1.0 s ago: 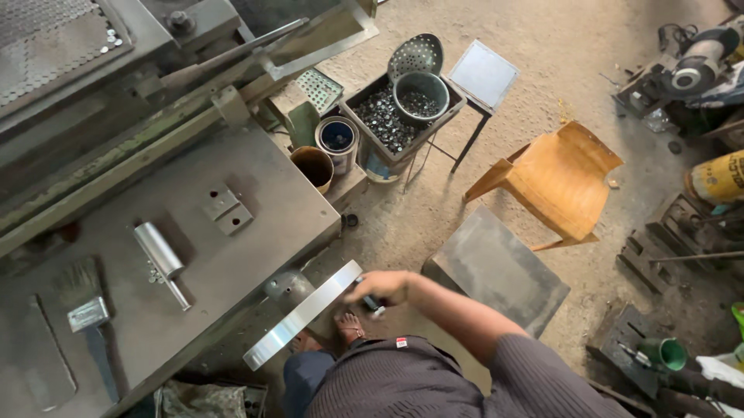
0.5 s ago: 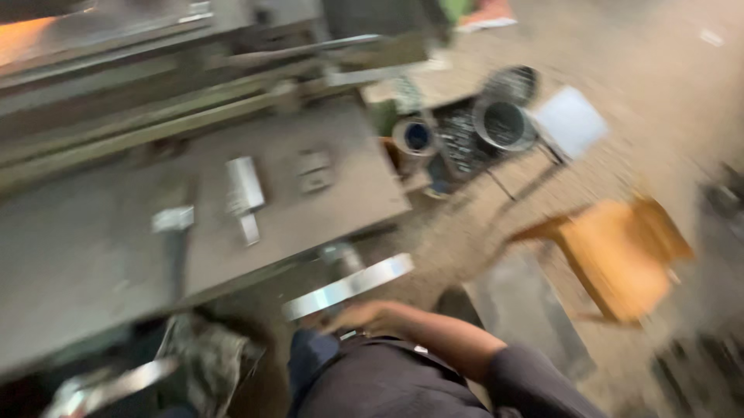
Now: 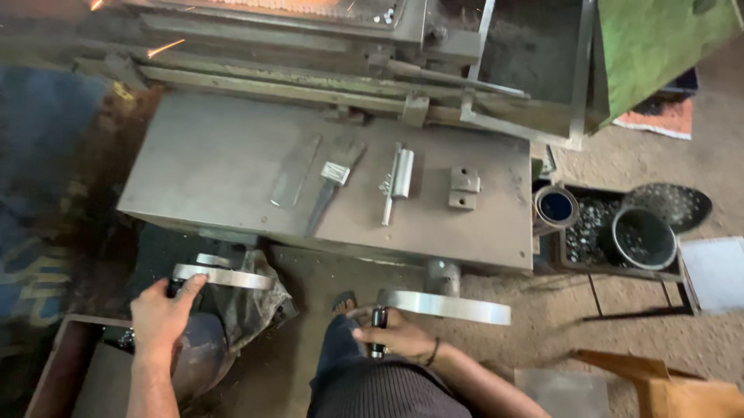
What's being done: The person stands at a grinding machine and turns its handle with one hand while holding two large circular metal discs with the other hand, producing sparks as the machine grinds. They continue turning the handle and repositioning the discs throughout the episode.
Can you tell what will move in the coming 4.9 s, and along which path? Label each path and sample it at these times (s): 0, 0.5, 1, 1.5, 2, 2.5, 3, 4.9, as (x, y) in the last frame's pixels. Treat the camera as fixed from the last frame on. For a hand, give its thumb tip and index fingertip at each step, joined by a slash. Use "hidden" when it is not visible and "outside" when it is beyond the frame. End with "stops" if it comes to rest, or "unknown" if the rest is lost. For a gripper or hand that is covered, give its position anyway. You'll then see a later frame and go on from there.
large silver handwheel with black handle: (445, 308) (449, 322) (444, 297) (441, 290) (443, 293) (445, 299) (429, 300) (435, 305)
left hand: (208, 269)/(178, 287) (185, 272)/(193, 291) (171, 258)/(219, 262) (224, 266)/(219, 266) (264, 279)/(242, 277) (278, 276)/(269, 284) (276, 272)/(255, 301) (207, 270)/(257, 298)
right hand: (364, 335)/(356, 322) (476, 343)/(512, 308) (413, 332)/(397, 324) (367, 315)/(356, 309) (366, 308)/(357, 301) (438, 320)/(428, 317) (428, 322)/(413, 327) (367, 331)/(360, 320)

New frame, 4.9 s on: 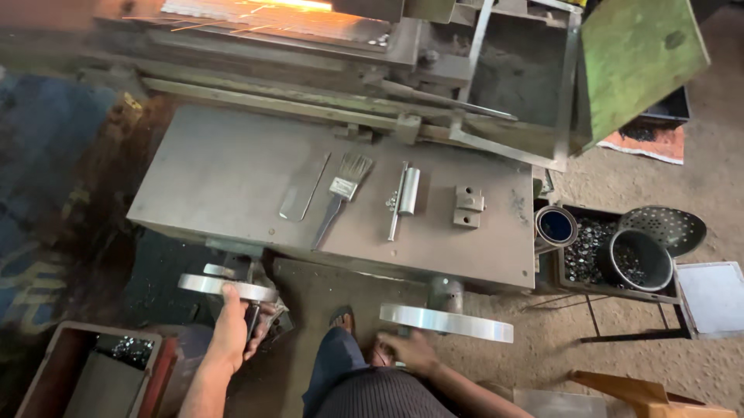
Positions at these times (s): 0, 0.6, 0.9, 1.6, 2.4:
left hand: (226, 282)/(273, 311) (230, 279)/(272, 307) (228, 280)/(272, 309) (197, 272)/(240, 309) (245, 288)/(216, 289)
right hand: (378, 348)/(371, 337) (361, 331)/(354, 336) (482, 365)/(465, 356) (481, 357)/(453, 351) (492, 357)/(475, 358)

